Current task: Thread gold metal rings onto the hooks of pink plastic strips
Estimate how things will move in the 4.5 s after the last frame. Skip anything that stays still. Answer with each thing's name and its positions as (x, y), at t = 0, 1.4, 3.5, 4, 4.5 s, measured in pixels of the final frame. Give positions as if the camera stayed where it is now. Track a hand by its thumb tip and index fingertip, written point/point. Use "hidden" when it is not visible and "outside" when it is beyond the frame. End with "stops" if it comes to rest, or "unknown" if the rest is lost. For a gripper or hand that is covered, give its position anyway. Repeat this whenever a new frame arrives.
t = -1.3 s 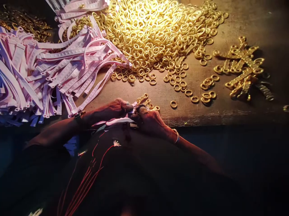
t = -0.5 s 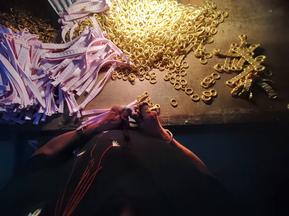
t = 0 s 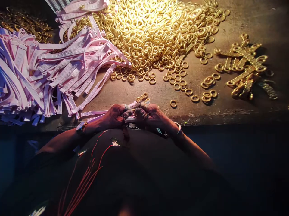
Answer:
bunch of pink strips with gold fittings: (103, 116) (124, 113) stops
gold metal ring: hidden (133, 101) (137, 94) (139, 93) (139, 95)
left hand: (132, 115)/(127, 118) (136, 104)/(130, 106) (138, 96)/(134, 97) (144, 95)/(135, 98) (144, 96)/(136, 98)

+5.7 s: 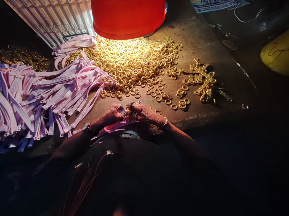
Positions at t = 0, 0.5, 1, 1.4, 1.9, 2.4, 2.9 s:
bunch of pink strips with gold fittings: (116, 126) (116, 126) (116, 126) (116, 126) (111, 128) (110, 130) (105, 129)
gold metal ring: (127, 109) (128, 111) (130, 111) (130, 113) (127, 115) (129, 121) hidden
small gold connector: (132, 106) (132, 107) (134, 108) (133, 110) (130, 113) (133, 119) hidden
left hand: (126, 115)/(123, 116) (130, 115)/(122, 117) (131, 114)/(127, 115) (130, 113)/(126, 115) (126, 118)/(122, 121) (131, 123)/(123, 129) (130, 132)/(125, 135)
right hand: (132, 113)/(132, 113) (127, 113)/(132, 115) (130, 112)/(133, 116) (130, 115)/(133, 117) (130, 121)/(132, 122) (131, 123)/(137, 127) (129, 132)/(135, 134)

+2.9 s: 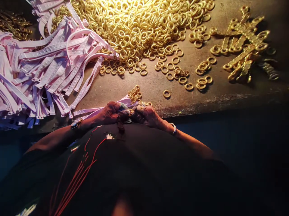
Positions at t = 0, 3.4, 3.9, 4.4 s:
bunch of pink strips with gold fittings: (105, 111) (116, 109) stops
right hand: (130, 115)/(138, 117) (120, 28)/(119, 31) unknown

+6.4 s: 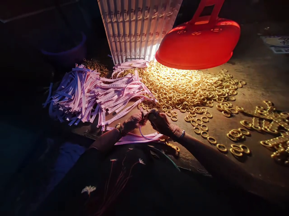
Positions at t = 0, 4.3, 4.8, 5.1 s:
pink plastic strip: (143, 136) (140, 139) (155, 136) (156, 136)
small gold connector: (145, 115) (160, 131) (160, 129) (160, 128)
right hand: (152, 118)/(148, 118) (155, 138)/(157, 135) (154, 141)/(157, 140) (150, 142)/(156, 145)

